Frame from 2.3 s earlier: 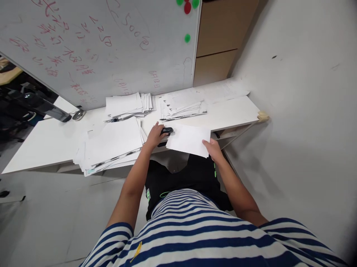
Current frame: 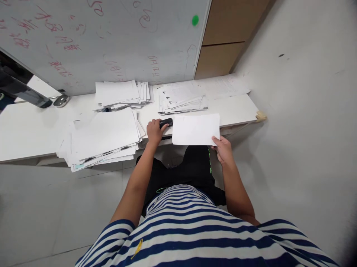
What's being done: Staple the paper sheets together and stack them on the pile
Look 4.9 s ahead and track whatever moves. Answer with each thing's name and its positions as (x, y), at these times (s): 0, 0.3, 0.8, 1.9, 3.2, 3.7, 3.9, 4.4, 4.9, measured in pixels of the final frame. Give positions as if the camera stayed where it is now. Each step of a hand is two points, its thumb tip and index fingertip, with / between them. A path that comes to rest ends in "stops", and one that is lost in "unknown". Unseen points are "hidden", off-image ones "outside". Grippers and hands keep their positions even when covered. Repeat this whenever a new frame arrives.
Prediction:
black stapler: (165, 122) (163, 123) (160, 125) (164, 122) (156, 127) stops
set of blank white sheets: (196, 129) (171, 114) (118, 91) stops
set of blank white sheets: hidden hidden hidden (182, 93) (180, 98) (191, 121) (184, 121) (182, 114) (185, 120)
left hand: (167, 125)/(162, 121) (165, 127)/(164, 121) (169, 128)/(163, 123) (168, 127)/(162, 122) (166, 119)/(151, 106) (178, 122)/(175, 121) (173, 118)/(170, 117) (173, 119)/(172, 114) (177, 126)/(175, 125)
right hand: (212, 136)/(210, 137) (189, 117)/(187, 120) (132, 88)/(135, 88) (179, 103)/(176, 102) (195, 106)/(194, 109) (211, 117)/(211, 111) (195, 123)/(194, 123) (194, 121)/(195, 120) (187, 122)/(186, 120)

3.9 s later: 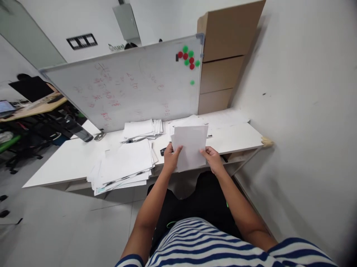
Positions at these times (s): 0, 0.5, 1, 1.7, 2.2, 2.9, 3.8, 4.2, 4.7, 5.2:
black stapler: (164, 151) (164, 151) (164, 151) (164, 151) (168, 149) (172, 146) (172, 148) stops
set of blank white sheets: (190, 147) (187, 141) (191, 146) (186, 144) (180, 144) (208, 162) (194, 156) (191, 157) (191, 160) (192, 161)
left hand: (179, 145)/(177, 144) (180, 145)/(180, 142) (184, 152)/(183, 151) (181, 151)/(182, 153) (180, 151)/(180, 151) (172, 150)/(167, 146) (174, 153)/(170, 147) (174, 153)/(170, 147) (173, 153)/(170, 147) (174, 151)/(168, 145)
right hand: (199, 148)/(199, 148) (198, 146)/(199, 146) (192, 148)/(191, 146) (192, 153)/(194, 148) (194, 157)/(195, 156) (218, 171)/(217, 170) (206, 162)/(206, 160) (203, 162)/(203, 161) (203, 165)/(203, 164) (205, 165)/(206, 164)

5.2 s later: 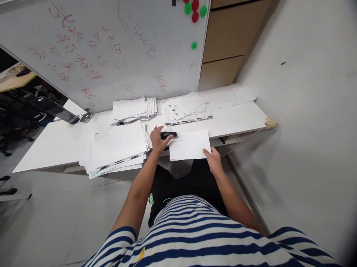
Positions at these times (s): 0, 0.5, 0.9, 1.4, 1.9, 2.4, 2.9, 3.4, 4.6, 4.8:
set of blank white sheets: (190, 145) (188, 147) (187, 148) (185, 145) (187, 144) (188, 143) (189, 143) (188, 141) (119, 102) (131, 112)
left hand: (170, 135)/(163, 128) (177, 122)/(175, 130) (176, 124)/(175, 131) (177, 124)/(175, 131) (178, 124)/(175, 132) (178, 124)/(176, 132) (178, 124)/(176, 132) (167, 116)/(172, 124) (175, 135)/(169, 134) (175, 136)/(169, 134)
right hand: (203, 149)/(204, 147) (199, 152)/(199, 151) (200, 145)/(199, 145) (190, 134)/(189, 135) (191, 133)/(190, 130) (194, 132)/(191, 129) (194, 133)/(191, 130) (193, 133)/(192, 130) (126, 91)/(126, 92) (133, 97)/(135, 97)

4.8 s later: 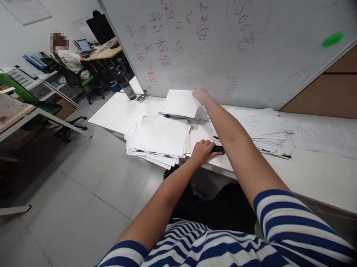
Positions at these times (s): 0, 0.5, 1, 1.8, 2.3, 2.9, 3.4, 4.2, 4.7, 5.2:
black stapler: (215, 149) (213, 147) (211, 150) (213, 146) (218, 147) (219, 147) (218, 148) (216, 148) (215, 149) (233, 197)
set of printed sheets: hidden hidden hidden hidden (263, 121) (265, 118) (251, 116) (254, 118) (266, 111) (265, 165)
left hand: (221, 152)/(213, 146) (221, 150)/(213, 144) (220, 150)/(212, 145) (220, 150)/(213, 144) (220, 149)/(213, 143) (220, 149)/(213, 143) (221, 149)/(214, 143) (219, 147)/(212, 142) (219, 147)/(212, 141) (232, 156)/(225, 136)
right hand: (192, 89)/(193, 89) (195, 117)/(194, 111) (190, 115)/(189, 114) (203, 116)/(203, 110) (246, 127)/(250, 123) (255, 130)/(253, 123) (259, 127)/(261, 122) (252, 132)/(250, 121) (274, 121)/(267, 130) (308, 161)/(306, 169)

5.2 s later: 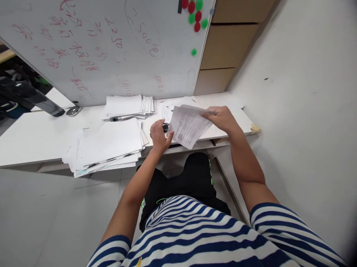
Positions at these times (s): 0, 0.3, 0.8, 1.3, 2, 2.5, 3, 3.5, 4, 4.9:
black stapler: (164, 128) (164, 128) (164, 128) (164, 128) (164, 128) (164, 128) (164, 128) (165, 130) (166, 135) (171, 135)
set of printed sheets: (190, 125) (187, 129) (182, 127) (179, 134) (184, 122) (182, 125) (196, 137) (201, 147) (190, 147) (183, 149)
left hand: (174, 130)/(165, 119) (177, 126)/(171, 128) (174, 126)/(173, 123) (176, 127)/(175, 125) (177, 131)/(176, 130) (177, 132)/(176, 131) (189, 140)/(187, 140) (166, 133)/(162, 130) (168, 138)/(166, 134) (177, 128)/(170, 133)
right hand: (200, 113)/(205, 118) (205, 110)/(201, 109) (192, 128)/(189, 125) (184, 130)/(182, 125) (185, 132)/(184, 130) (186, 136)/(187, 133) (201, 150)/(200, 147) (210, 157)/(208, 155) (202, 154)/(199, 152) (197, 156)/(193, 153)

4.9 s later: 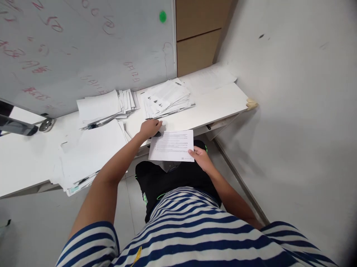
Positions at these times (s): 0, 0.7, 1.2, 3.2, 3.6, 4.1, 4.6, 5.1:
black stapler: (156, 133) (156, 132) (153, 136) (145, 134) (139, 134) (143, 129) stops
set of printed sheets: (172, 145) (172, 147) (173, 145) (132, 115) (96, 108) stops
left hand: (163, 122)/(156, 130) (162, 122)/(158, 130) (154, 123)/(154, 130) (159, 131)/(155, 126) stops
right hand: (189, 150)/(185, 147) (188, 153)/(185, 152) (190, 151)/(188, 152) (151, 118)/(155, 121) (120, 104)/(123, 103) (161, 108)/(167, 100) (166, 99)/(168, 100) (163, 102)/(166, 97)

